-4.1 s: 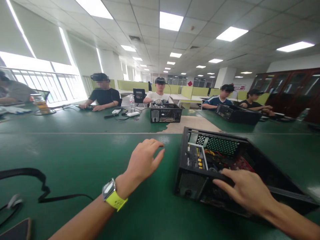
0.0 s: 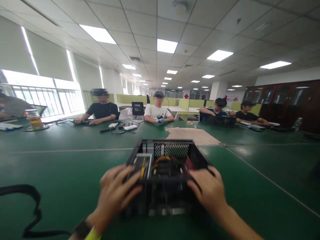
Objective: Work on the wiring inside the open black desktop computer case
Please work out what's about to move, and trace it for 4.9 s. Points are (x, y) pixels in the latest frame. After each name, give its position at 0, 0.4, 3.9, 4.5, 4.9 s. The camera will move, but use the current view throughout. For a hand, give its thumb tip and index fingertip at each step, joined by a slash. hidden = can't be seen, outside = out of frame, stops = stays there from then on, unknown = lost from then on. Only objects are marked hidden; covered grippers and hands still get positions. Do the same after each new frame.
black computer case with red card: (167, 177) (218, 133) stops
black computer case with silver power supply: (281, 157) (281, 157) (184, 192) (162, 126) (162, 126)
left hand: (140, 183)/(142, 174) (159, 186)/(167, 181) (128, 204)/(136, 194) (163, 218)/(162, 226) (163, 211)/(161, 225)
right hand: (191, 183)/(188, 175) (168, 217)/(164, 209) (204, 193)/(201, 185) (171, 224)/(181, 234) (170, 223)/(176, 233)

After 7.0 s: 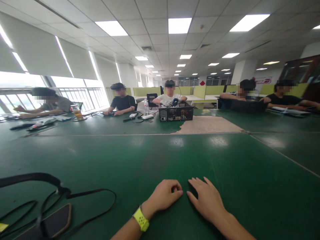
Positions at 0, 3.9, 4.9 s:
black computer case with round blue fan: hidden (193, 193) (180, 142)
right hand: (190, 191)/(189, 180) (197, 183)/(192, 179) (206, 163)/(201, 151)

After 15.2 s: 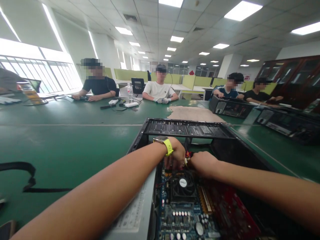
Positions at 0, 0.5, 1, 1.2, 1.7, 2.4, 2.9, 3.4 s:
black computer case with silver power supply: (187, 183) (207, 193) (193, 172) (176, 111) (165, 99) stops
left hand: (187, 162)/(184, 160) (189, 166)/(184, 162) (146, 199)/(160, 190) (162, 133)/(166, 119) (170, 191)/(161, 201) (170, 193)/(165, 202) stops
right hand: (195, 172)/(193, 170) (195, 167)/(193, 164) (224, 187)/(217, 171) (192, 140)/(189, 123) (170, 200)/(180, 207) stops

